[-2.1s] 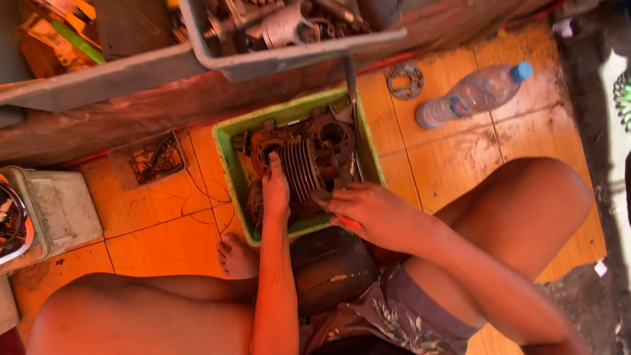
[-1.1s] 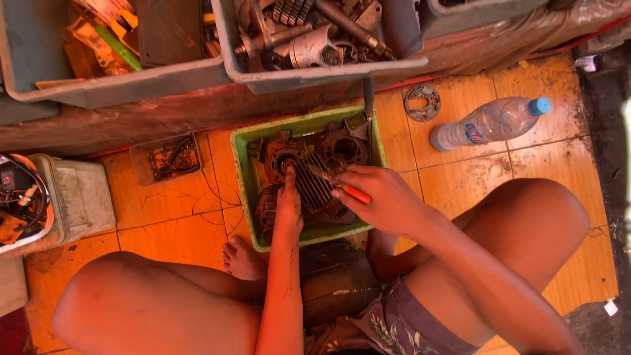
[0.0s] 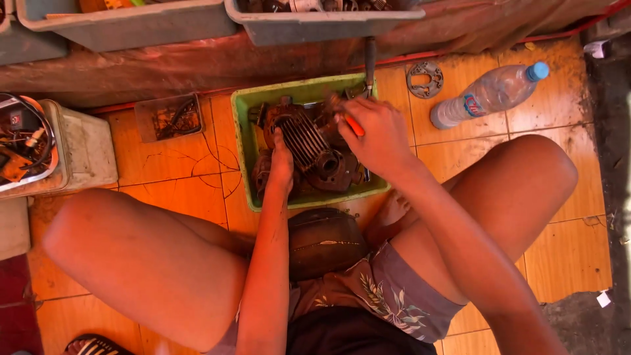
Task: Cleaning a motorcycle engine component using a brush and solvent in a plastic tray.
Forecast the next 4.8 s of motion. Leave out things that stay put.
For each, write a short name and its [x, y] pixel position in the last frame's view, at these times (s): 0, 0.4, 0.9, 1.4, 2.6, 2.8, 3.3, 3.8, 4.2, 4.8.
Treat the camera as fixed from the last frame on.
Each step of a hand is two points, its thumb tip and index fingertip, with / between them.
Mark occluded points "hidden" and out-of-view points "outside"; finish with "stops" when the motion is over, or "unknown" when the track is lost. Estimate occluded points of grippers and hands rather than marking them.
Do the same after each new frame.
finned metal cylinder head: [305, 140] [300, 125] [302, 129] [306, 134] [306, 135] [305, 135] stops
orange-handled brush: [344, 116] [323, 129] [324, 122] [335, 126] [333, 79] [327, 85] [323, 137] [322, 130] [313, 136] [317, 125]
right hand: [336, 116]/[338, 115] [322, 121]/[326, 125] [322, 109]/[324, 103] [338, 118]/[335, 111] [324, 80]/[320, 83] [326, 88]/[323, 89] [317, 131]/[314, 127] [324, 145]/[319, 132] [318, 146]/[304, 133] [301, 140]/[304, 128]

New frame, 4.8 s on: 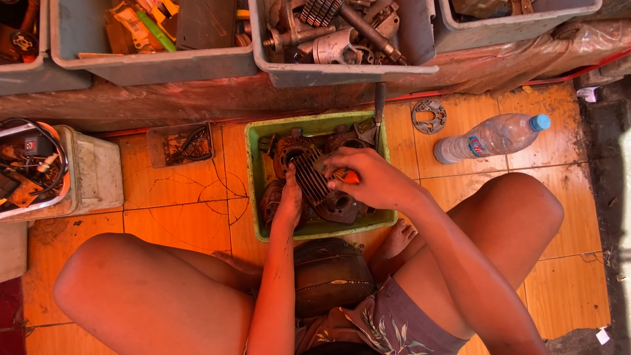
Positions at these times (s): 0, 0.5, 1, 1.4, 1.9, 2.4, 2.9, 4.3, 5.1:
orange-handled brush: [337, 173] [340, 180] [335, 162] [336, 164] [335, 156] [333, 157] [332, 158] [320, 187] [305, 172]
right hand: [323, 187]/[324, 174] [333, 188]/[333, 186] [325, 164]/[322, 158] [325, 171]/[325, 165] [330, 162]/[329, 157] [324, 157]/[319, 159] [323, 150]/[321, 155] [312, 198]/[322, 205] [296, 174]/[302, 180]

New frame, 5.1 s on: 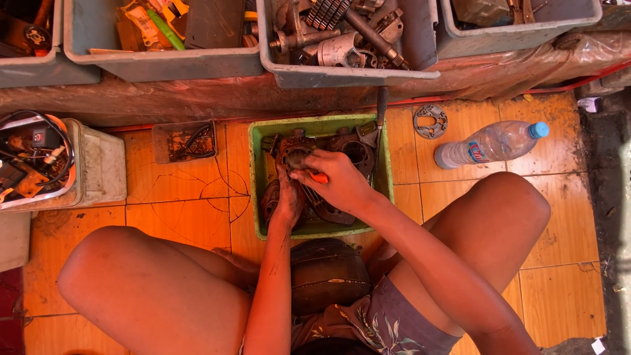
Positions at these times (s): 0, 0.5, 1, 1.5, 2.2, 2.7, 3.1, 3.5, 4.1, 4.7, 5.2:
orange-handled brush: [309, 170] [309, 173] [303, 167] [301, 154] [303, 169] [316, 180] [321, 190] [324, 207] [322, 198] [310, 172] [316, 157]
right hand: [299, 172]/[305, 178] [301, 174]/[305, 180] [294, 169]/[301, 173] [293, 154]/[305, 167] [294, 173]/[301, 175] [307, 182]/[311, 184] [313, 195]/[315, 194] [312, 208]/[320, 210] [314, 196]/[311, 186] [301, 170]/[305, 171] [310, 153]/[313, 153]

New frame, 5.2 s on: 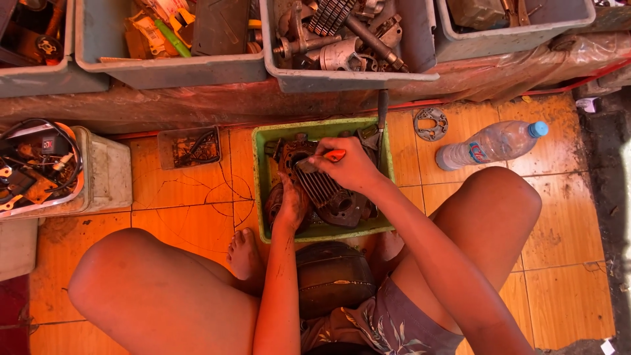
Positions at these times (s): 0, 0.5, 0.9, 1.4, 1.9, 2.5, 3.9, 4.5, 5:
finned metal cylinder head: [317, 182] [318, 184] [318, 183] [316, 178] [318, 181] [313, 185] [303, 185] stops
orange-handled brush: [321, 160] [327, 162] [332, 150] [342, 143] [350, 144] [353, 146] [359, 201] [365, 200] [359, 202]
left hand: [277, 162]/[298, 174] [277, 184]/[289, 179] [278, 179]/[290, 176] [279, 166]/[293, 174] [275, 163]/[297, 178] [273, 169]/[295, 185] [267, 179]/[294, 184] [274, 177]/[286, 178] [274, 178]/[287, 180]
right hand: [316, 156]/[318, 155] [319, 156]/[320, 152] [328, 147]/[328, 140] [330, 143]/[331, 140] [336, 145]/[335, 146] [344, 143]/[345, 146] [358, 197]/[358, 200] [363, 196]/[368, 203] [355, 203]/[356, 202]

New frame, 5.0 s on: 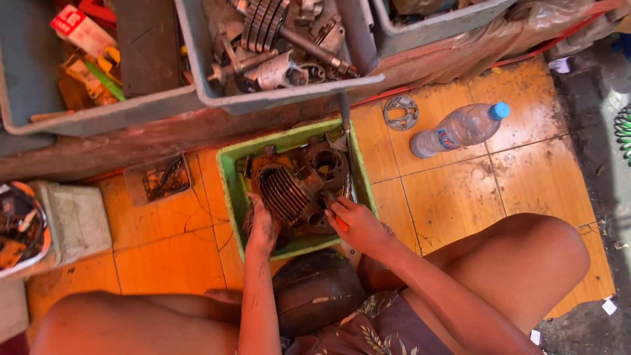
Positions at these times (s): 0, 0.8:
orange-handled brush: [333, 210] [332, 191]
right hand: [329, 212]/[330, 211] [329, 205]/[326, 190]

